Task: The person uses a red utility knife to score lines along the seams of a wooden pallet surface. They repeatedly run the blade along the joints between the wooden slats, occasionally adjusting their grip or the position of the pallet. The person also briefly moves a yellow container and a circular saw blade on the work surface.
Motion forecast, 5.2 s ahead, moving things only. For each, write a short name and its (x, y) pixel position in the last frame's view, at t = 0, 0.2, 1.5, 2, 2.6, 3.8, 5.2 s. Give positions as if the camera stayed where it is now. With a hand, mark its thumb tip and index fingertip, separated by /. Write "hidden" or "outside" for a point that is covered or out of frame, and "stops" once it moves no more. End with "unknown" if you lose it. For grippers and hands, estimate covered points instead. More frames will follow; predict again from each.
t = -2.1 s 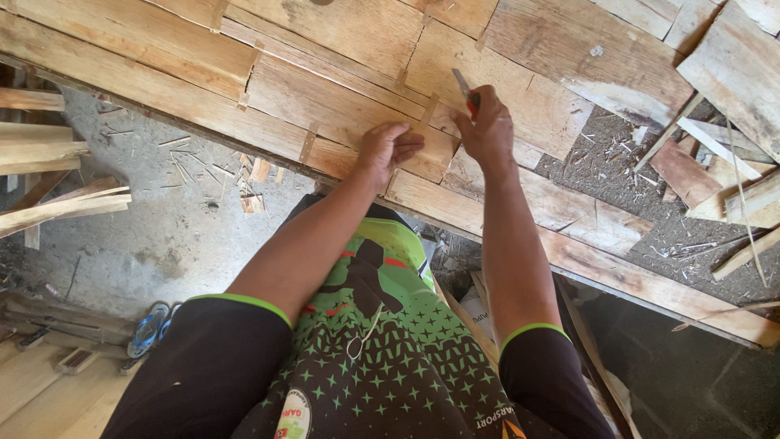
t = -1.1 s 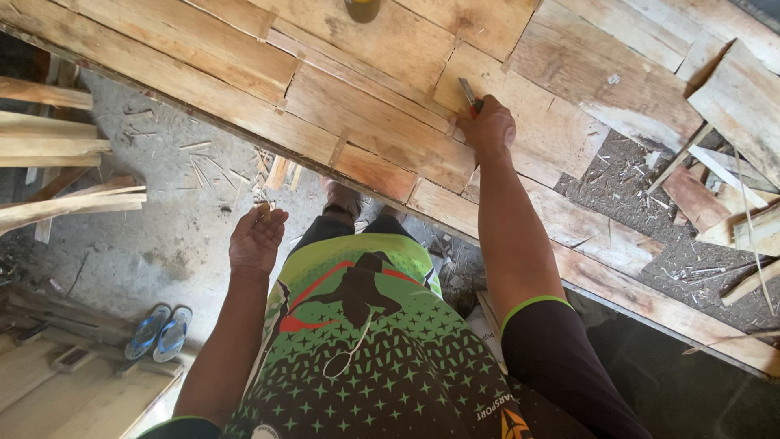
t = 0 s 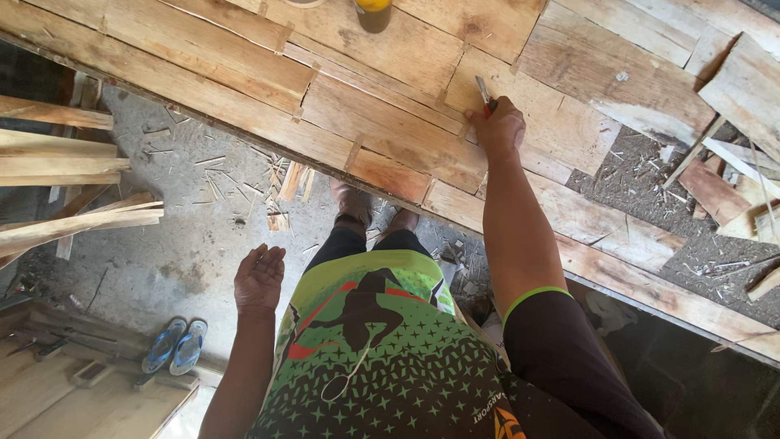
red utility knife: (489, 104) (481, 108) (495, 114) (371, 206) (191, 204) (157, 55) outside
small piece of brown tape: hidden hidden (279, 226) (320, 221) (162, 207) (107, 42) outside
left hand: (253, 252)/(264, 248) (251, 250)/(263, 246) (269, 236)/(273, 233) (319, 222)/(323, 221) (182, 219)/(191, 215) (79, 17)/outside outside
right hand: (466, 113)/(490, 115) (458, 124)/(487, 109) (477, 120)/(489, 114) (362, 208)/(367, 194) (180, 211)/(186, 196) (147, 56)/(154, 48) outside

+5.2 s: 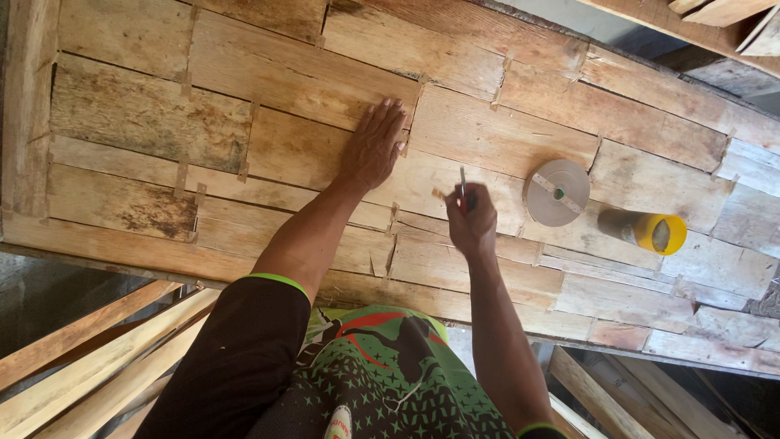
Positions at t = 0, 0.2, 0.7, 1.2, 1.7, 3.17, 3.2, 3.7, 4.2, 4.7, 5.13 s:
red utility knife: (464, 199) (462, 148) (437, 119) (435, 118) (445, 125) (454, 126) (459, 125) (449, 131) (426, 113) (464, 136) (437, 217)
small piece of brown tape: (439, 194) (435, 149) (411, 126) stops
right hand: (450, 194)/(460, 190) (446, 150)/(458, 143) (424, 123)/(438, 113) (422, 120)/(440, 111) (432, 118)/(449, 112) (441, 118)/(453, 115) (446, 120)/(453, 117) (453, 124)/(456, 116) (423, 112)/(428, 108) (463, 147)/(463, 139) (434, 223)/(443, 211)

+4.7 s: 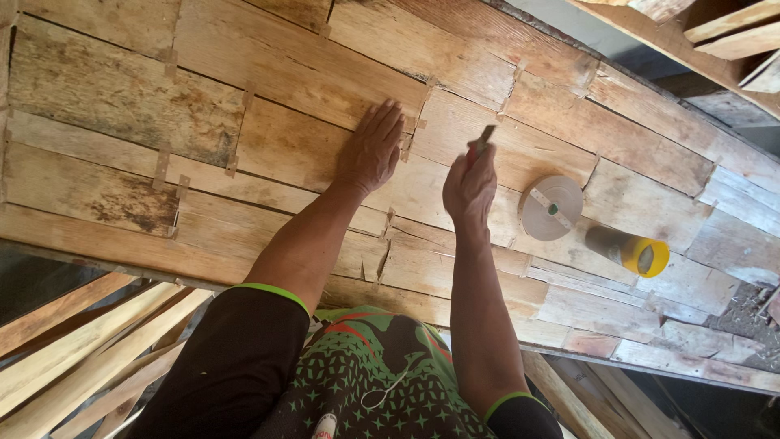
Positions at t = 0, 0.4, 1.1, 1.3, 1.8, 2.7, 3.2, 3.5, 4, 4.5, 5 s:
red utility knife: (475, 149) (436, 226) (418, 228) stops
right hand: (470, 158)/(471, 149) (430, 229)/(441, 218) (421, 138)/(488, 110) (409, 119)/(488, 92) (409, 120)/(485, 95) (410, 116)/(483, 99) (414, 120)/(479, 102) (428, 114)/(480, 97) (423, 118)/(476, 97) (403, 121)/(474, 96) (411, 119)/(473, 97)

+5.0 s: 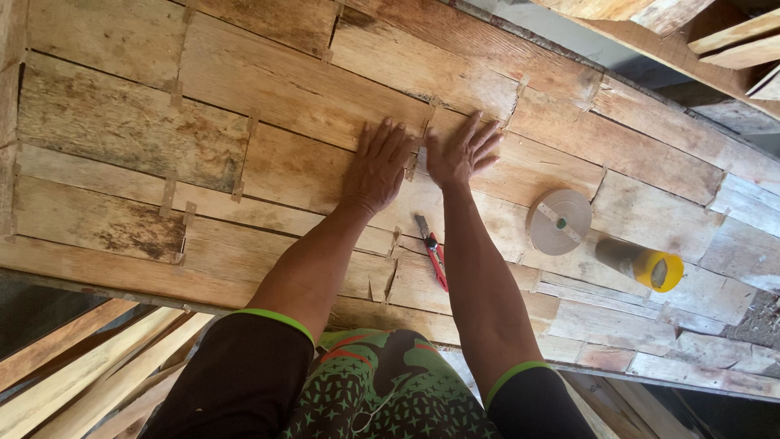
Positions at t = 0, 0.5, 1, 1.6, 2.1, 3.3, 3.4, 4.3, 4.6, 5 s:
left hand: (404, 162)/(414, 132) (405, 165)/(413, 135) (404, 165)/(415, 133) (405, 164)/(412, 133) (404, 158)/(411, 132) (404, 154)/(399, 145) (402, 156)/(397, 146) (403, 152)/(401, 140) (406, 152)/(404, 127) (412, 157)/(412, 122)
right hand: (421, 135)/(483, 112) (427, 133)/(480, 108) (419, 135)/(478, 110) (427, 131)/(478, 107) (412, 135)/(477, 109) (409, 131)/(479, 107) (412, 130)/(480, 107) (458, 151)/(492, 128) (447, 231)/(481, 212) (429, 271)/(466, 254)

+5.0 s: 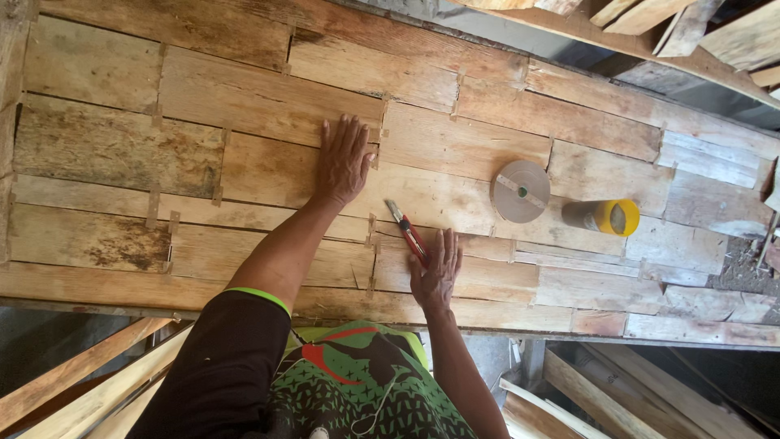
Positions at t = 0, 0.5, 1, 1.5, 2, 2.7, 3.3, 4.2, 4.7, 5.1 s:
left hand: (372, 153)/(365, 123) (383, 162)/(379, 128) (386, 161)/(381, 128) (394, 169)/(380, 123) (391, 168)/(378, 122) (384, 164)/(374, 123) (382, 167)/(372, 123) (382, 149)/(362, 116) stops
right hand: (412, 256)/(441, 232) (415, 251)/(439, 229) (418, 254)/(440, 231) (420, 254)/(439, 231) (415, 252)/(435, 230) (409, 253)/(429, 231) (408, 252)/(428, 231) (401, 249)/(420, 229) stops

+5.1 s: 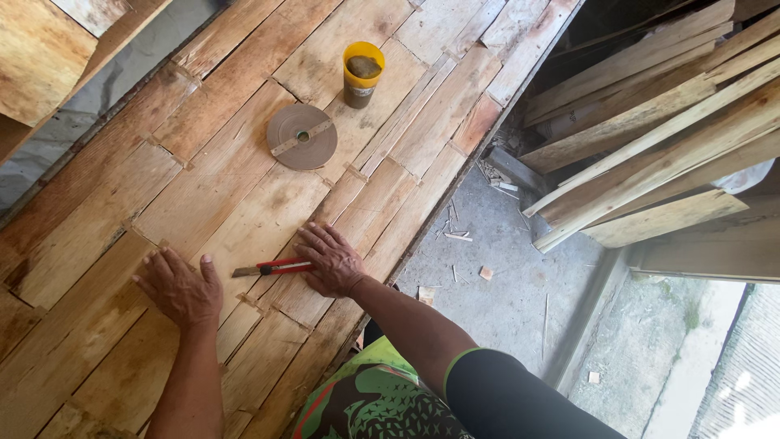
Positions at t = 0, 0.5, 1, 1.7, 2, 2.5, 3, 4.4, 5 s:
left hand: (203, 253)/(159, 245) (195, 251)/(163, 246) (199, 253)/(156, 242) (213, 251)/(161, 239) (201, 252)/(157, 239) (215, 249)/(162, 233) (213, 248)/(162, 234) (206, 255)/(165, 240) (202, 259)/(177, 243)

